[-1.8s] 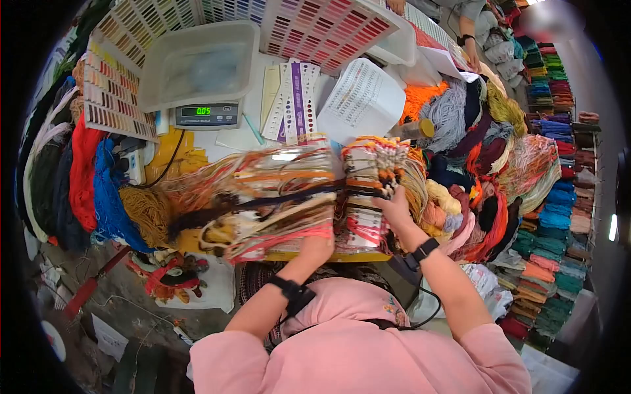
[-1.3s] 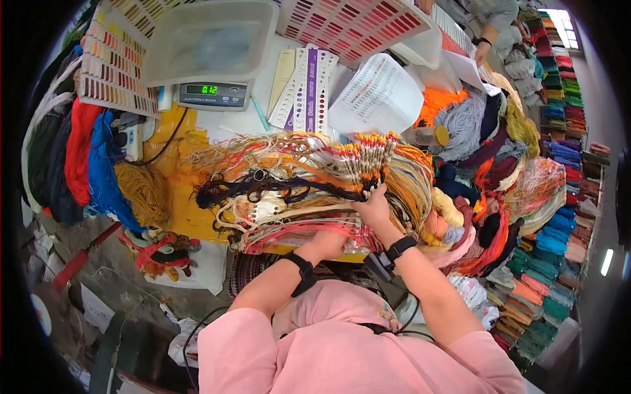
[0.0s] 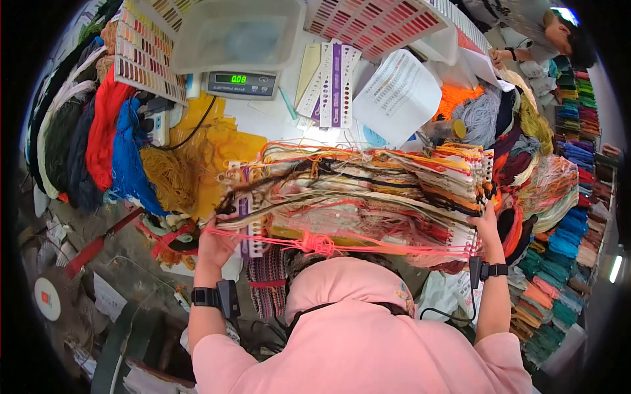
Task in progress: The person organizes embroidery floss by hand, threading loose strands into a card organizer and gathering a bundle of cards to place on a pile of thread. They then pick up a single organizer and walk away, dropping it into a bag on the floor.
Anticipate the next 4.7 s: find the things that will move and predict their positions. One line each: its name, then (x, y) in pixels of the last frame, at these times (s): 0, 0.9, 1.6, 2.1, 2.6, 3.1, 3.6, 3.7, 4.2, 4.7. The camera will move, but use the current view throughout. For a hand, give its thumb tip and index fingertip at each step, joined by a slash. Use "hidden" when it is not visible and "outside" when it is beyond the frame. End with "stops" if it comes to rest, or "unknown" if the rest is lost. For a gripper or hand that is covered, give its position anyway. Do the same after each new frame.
large bundle of floss organizer cards: (467, 200) (459, 208) (449, 205) (466, 204) (475, 207) (459, 205) (454, 205) (460, 205) (466, 208) (468, 207)
single floss organizer card with threads: (243, 207) (234, 199) (230, 211) (230, 211) (221, 183) (234, 181) stops
left hand: (212, 214)/(225, 215) (240, 203)/(237, 203) (323, 232)/(327, 222) (172, 210)/(180, 207) (193, 202)/(189, 195) (312, 215)/(312, 213) (176, 197)/(174, 197) (159, 197)/(158, 194) (279, 220)/(280, 212) (230, 215)/(231, 214)
right hand: (469, 218)/(480, 200) (456, 228)/(467, 210) (449, 227)/(461, 207) (468, 224)/(476, 206) (476, 224)/(485, 206) (462, 224)/(474, 206) (459, 220)/(469, 204) (462, 222)/(470, 204) (468, 224)/(477, 208) (469, 222)/(477, 203)

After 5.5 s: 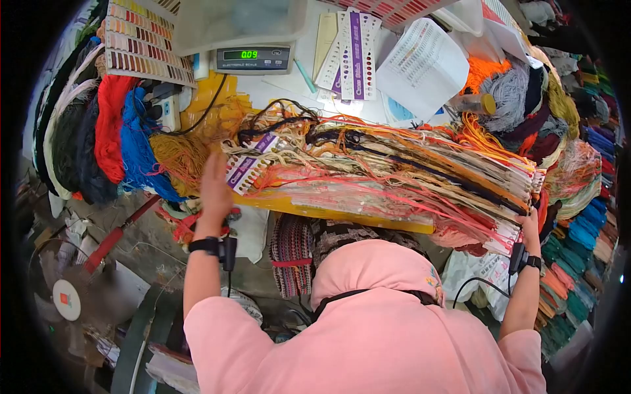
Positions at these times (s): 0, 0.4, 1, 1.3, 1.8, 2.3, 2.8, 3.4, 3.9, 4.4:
large bundle of floss organizer cards: (519, 204) (523, 208) (530, 202) (530, 201) (524, 211) (526, 199) (524, 200) (489, 192) (485, 194) (453, 174)
single floss organizer card with threads: (250, 163) (244, 137) (228, 180) (231, 177) (261, 137) (174, 176) (207, 158) (207, 150) (470, 218) (480, 208)
left hand: (220, 181)/(220, 156) (284, 124)/(292, 106) (119, 195)/(123, 189) (121, 184)/(120, 178) (269, 146)/(268, 139) (114, 167)/(117, 167) (96, 229)/(97, 227) (231, 180)/(232, 171) (398, 227)/(400, 204) (436, 223)/(433, 209)
right hand: (519, 217)/(524, 204) (521, 224)/(530, 209) (532, 218)/(538, 204) (529, 218)/(537, 200) (522, 228)/(533, 212) (525, 219)/(535, 200) (524, 219)/(532, 200) (497, 214)/(505, 190) (491, 207)/(498, 188) (448, 195)/(464, 176)

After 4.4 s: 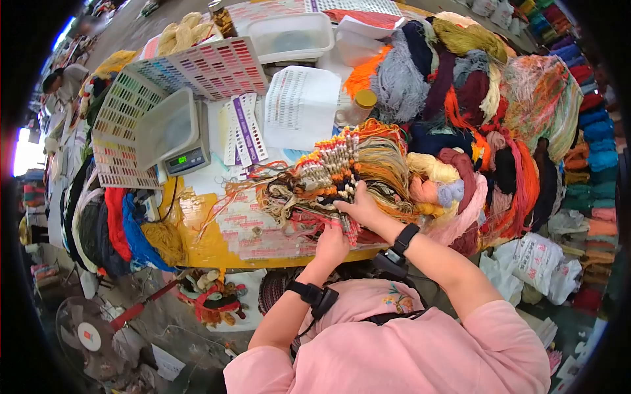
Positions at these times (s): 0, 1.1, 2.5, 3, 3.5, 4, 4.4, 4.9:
large bundle of floss organizer cards: (337, 182) (335, 174) (322, 170) stops
single floss organizer card with threads: (317, 197) hidden hidden hidden (282, 221) (309, 200) (331, 182) (328, 174)
left hand: (344, 236)/(336, 224) (312, 179)/(309, 175) (293, 191)/(295, 191) (308, 201)/(298, 191) (281, 221)/(279, 216) (320, 194)/(301, 193) (314, 192)/(281, 197) (331, 200)/(293, 198)
right hand: (336, 204)/(361, 178) (336, 206)/(356, 182) (328, 201)/(355, 176) (320, 202)/(346, 182) (327, 200)/(346, 189) (322, 213)/(342, 188) (356, 220)/(352, 190) (385, 213)/(377, 199)

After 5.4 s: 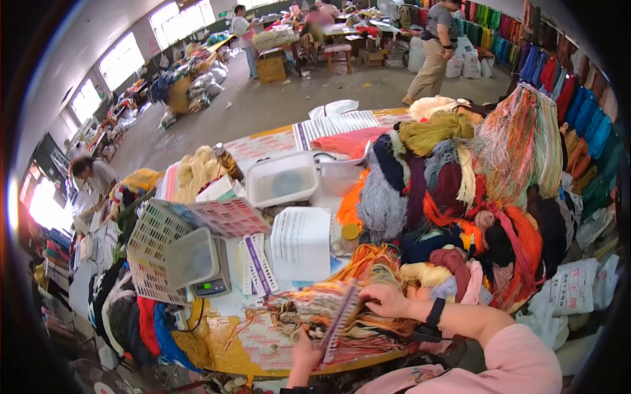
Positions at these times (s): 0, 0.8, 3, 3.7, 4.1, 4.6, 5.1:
large bundle of floss organizer cards: (325, 310) (330, 309) (350, 346) (386, 350) (360, 355) (364, 387) hidden
left hand: (327, 345)/(300, 327) (321, 338)/(302, 329) outside (297, 370)/(294, 366) (289, 367)/(290, 365) (212, 366)/(212, 358) (361, 379)/(370, 370)
right hand: (367, 309)/(359, 296) (333, 329)/(314, 324) (366, 343)/(358, 344) (468, 355)/(469, 342) (434, 383)/(454, 355) outside unknown

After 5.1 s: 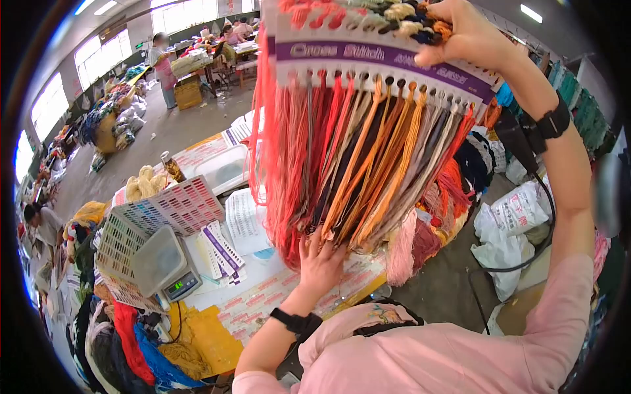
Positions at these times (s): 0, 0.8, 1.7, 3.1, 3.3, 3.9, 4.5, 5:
large bundle of floss organizer cards: (380, 64) (328, 236) (327, 249) (338, 240) (341, 240) (360, 228) (363, 226) (346, 219)
smaller bundle of floss organizer cards: hidden hidden hidden (320, 260) (321, 264) (292, 280) (319, 262) (313, 265)
left hand: (343, 262)/(346, 245) (321, 276)/(325, 277) (343, 264)/(335, 263) (334, 252)/(320, 255) (330, 263)/(323, 267) (294, 283)/(290, 280) (314, 278)/(314, 277) (307, 277)/(306, 276)
right hand: (432, 71)/(427, 47) (339, 245)/(348, 232) (339, 262)/(342, 246) (348, 255)/(348, 249) (350, 255)/(351, 246) (367, 235)/(368, 229) (371, 235)/(372, 230) (372, 227)/(366, 220)

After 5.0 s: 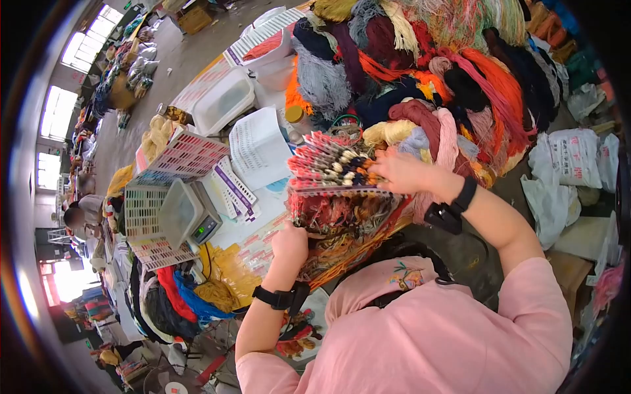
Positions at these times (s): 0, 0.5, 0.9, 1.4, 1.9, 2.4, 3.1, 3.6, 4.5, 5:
large bundle of floss organizer cards: (345, 172) (353, 178) (377, 179) (357, 187) (368, 168) (351, 176) (327, 193) (335, 185) (402, 49) (321, 162)
smaller bundle of floss organizer cards: (308, 227) (304, 235) (285, 241) (290, 239) (283, 237) (287, 234) (303, 215) (312, 203) (196, 359) (218, 271)
left hand: (298, 243)/(298, 240) (296, 251)/(297, 247) (278, 259)/(278, 254) (286, 256)/(285, 251) (274, 246)/(271, 242) (286, 233)/(281, 232) (327, 216)/(302, 202) (330, 216)/(310, 212) (191, 364)/(187, 362) (214, 269)/(200, 257)
right hand: (381, 186)/(375, 172) (391, 181)/(382, 176) (411, 180)/(402, 176) (395, 193)/(387, 182) (393, 182)/(391, 168) (364, 190)/(363, 180) (337, 229)/(351, 194) (342, 216)/(352, 193) (459, 63)/(439, 40) (348, 170)/(344, 155)

